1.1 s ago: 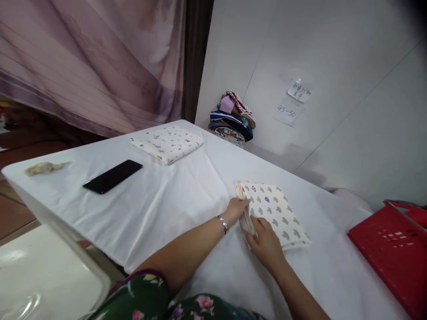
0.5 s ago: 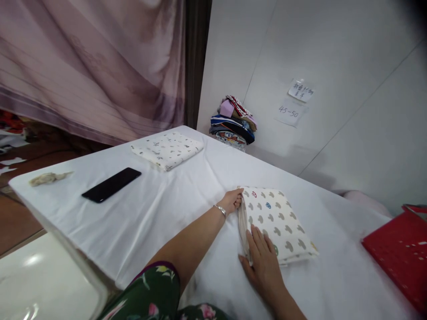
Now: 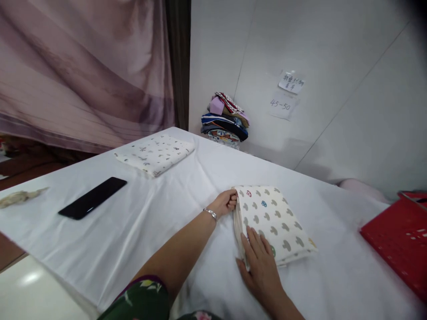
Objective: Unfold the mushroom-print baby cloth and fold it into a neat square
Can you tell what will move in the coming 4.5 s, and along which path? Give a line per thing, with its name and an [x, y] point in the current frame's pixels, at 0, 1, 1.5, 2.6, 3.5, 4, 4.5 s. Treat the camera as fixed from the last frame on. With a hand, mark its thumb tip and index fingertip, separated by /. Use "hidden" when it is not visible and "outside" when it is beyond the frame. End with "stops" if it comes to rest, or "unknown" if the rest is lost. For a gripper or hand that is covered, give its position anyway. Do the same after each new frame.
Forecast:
mushroom-print baby cloth: [272, 224] [268, 217] [268, 218] [266, 218] [268, 223] [263, 225] [263, 223]
left hand: [237, 192]/[233, 194] [234, 184]/[232, 182] [257, 219]/[260, 210] [272, 257]/[270, 261] [280, 251]/[274, 240] [268, 239]/[261, 217] [263, 235]/[260, 219]
right hand: [243, 257]/[240, 236] [241, 259]/[239, 235] [245, 287]/[242, 254] [311, 255]/[299, 248] [278, 246]/[274, 228] [272, 204]/[273, 193] [271, 206]/[274, 197]

